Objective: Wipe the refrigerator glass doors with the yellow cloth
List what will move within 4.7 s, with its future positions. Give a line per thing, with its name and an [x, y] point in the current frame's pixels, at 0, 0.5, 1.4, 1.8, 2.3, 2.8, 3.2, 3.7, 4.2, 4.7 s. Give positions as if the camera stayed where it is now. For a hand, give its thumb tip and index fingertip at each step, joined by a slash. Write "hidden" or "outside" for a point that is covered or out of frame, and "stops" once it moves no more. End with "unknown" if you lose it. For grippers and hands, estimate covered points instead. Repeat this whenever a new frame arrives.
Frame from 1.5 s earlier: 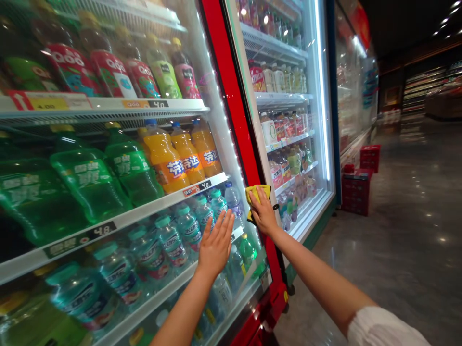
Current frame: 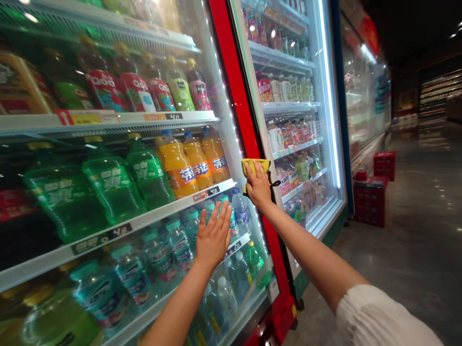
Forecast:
yellow cleaning cloth: [256, 170] [242, 164] [223, 185] [184, 200] [143, 196] [91, 204] [106, 199] [63, 211] [37, 230] outside
left hand: [231, 228]/[233, 206] [217, 227]/[217, 204] [170, 246]/[162, 219] [148, 258]/[131, 232] [101, 287]/[70, 258] [39, 327]/[1, 291] outside outside outside outside
right hand: [249, 182]/[244, 163] [237, 176]/[230, 158] [218, 200]/[206, 185] [184, 220]/[165, 211] [143, 219]/[118, 205] [92, 232]/[47, 213] [100, 224]/[72, 197] [58, 239]/[16, 213] [37, 263]/outside outside

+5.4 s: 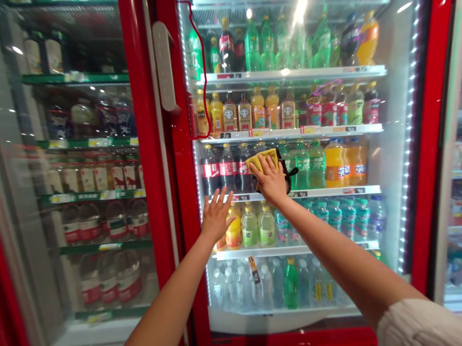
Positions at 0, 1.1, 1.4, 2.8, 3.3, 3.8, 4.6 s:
yellow cleaning cloth: [264, 162] [240, 184] [216, 180] [196, 158] [214, 155] [236, 152] [299, 157]
left hand: [233, 215]/[231, 193] [208, 225]/[203, 202] [207, 227]/[198, 204] [205, 232]/[198, 206] [203, 231]/[197, 206] [226, 193]/[218, 172] [257, 184]/[251, 164]
right hand: [259, 177]/[249, 165] [238, 199]/[225, 191] [213, 196]/[200, 188] [197, 175]/[182, 165] [211, 172]/[200, 160] [232, 168]/[222, 156] [286, 168]/[285, 151]

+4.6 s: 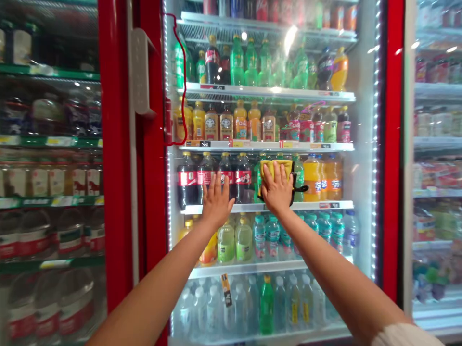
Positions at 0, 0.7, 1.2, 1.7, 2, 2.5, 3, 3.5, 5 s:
yellow cleaning cloth: [276, 172] [287, 170] [308, 170] [336, 170] [353, 158] [351, 168] [362, 174] [360, 159] [384, 166]
left hand: [232, 198]/[228, 177] [268, 200]/[269, 178] [283, 200]/[286, 178] [302, 198]/[304, 176] [312, 198]/[320, 180] [313, 201]/[322, 182] [317, 200]/[324, 182] [330, 193]/[334, 179] [345, 166]/[357, 159]
right hand: [263, 182]/[262, 165] [282, 183]/[273, 169] [303, 183]/[296, 167] [328, 181]/[324, 164] [340, 164]/[341, 149] [338, 173]/[343, 158] [349, 178]/[352, 159] [346, 165]/[354, 146] [382, 177]/[378, 157]

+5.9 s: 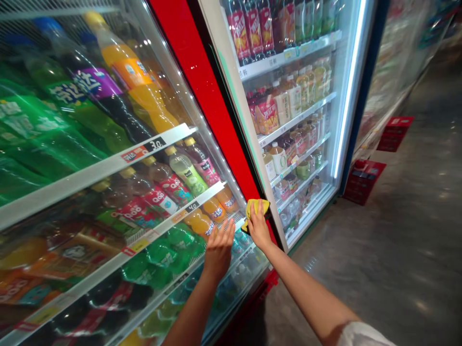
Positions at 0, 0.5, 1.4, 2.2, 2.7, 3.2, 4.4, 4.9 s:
yellow cleaning cloth: [256, 210] [240, 215] [216, 235] [212, 244] [196, 266] [171, 290] outside outside
left hand: [225, 245]/[236, 226] [212, 255]/[221, 233] [187, 287]/[194, 258] [141, 345]/[153, 308] outside/[131, 338] outside outside outside
right hand: [251, 218]/[251, 200] [245, 228]/[226, 218] [219, 250]/[200, 246] [208, 259]/[194, 243] [191, 276]/[182, 261] [169, 305]/[149, 290] outside outside

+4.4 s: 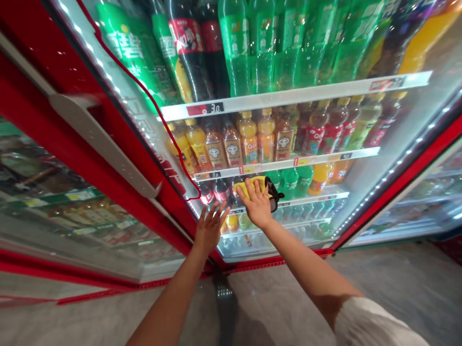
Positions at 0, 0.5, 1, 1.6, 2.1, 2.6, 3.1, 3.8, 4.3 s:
yellow cleaning cloth: [253, 189] [232, 194] [224, 196] [205, 211] [193, 212] [178, 206] [184, 198] [202, 214] [208, 206]
left hand: [215, 224]/[230, 209] [190, 233]/[204, 214] [172, 239]/[189, 219] [175, 243]/[183, 220] [171, 243]/[171, 221] [166, 244]/[159, 222] [165, 241]/[160, 218] [175, 228]/[179, 206] [180, 224]/[187, 203]
right hand: [249, 201]/[237, 188] [230, 206]/[216, 204] [227, 210]/[208, 206] [209, 223]/[191, 220] [195, 224]/[178, 224] [183, 220]/[162, 216] [191, 214]/[171, 208] [205, 225]/[185, 223] [209, 219]/[193, 214]

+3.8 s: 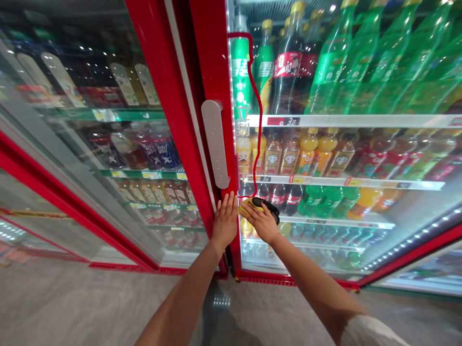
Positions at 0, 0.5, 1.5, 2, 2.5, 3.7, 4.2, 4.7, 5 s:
yellow cleaning cloth: [253, 209] [259, 202] [304, 199] [328, 202] [348, 199] [414, 207] [428, 214] [437, 210] [450, 198]
left hand: [231, 216]/[237, 197] [235, 213]/[244, 195] [275, 210]/[286, 192] [306, 209]/[323, 194] [323, 209]/[342, 196] [355, 206]/[384, 201] [379, 205]/[410, 203] [405, 203]/[428, 200] [412, 203]/[448, 199]
right hand: [253, 220]/[238, 213] [258, 215]/[245, 207] [300, 210]/[289, 200] [326, 214]/[315, 206] [343, 211]/[335, 200] [395, 216]/[411, 198] [407, 219]/[434, 204] [418, 214]/[449, 200] [430, 208]/[446, 188]

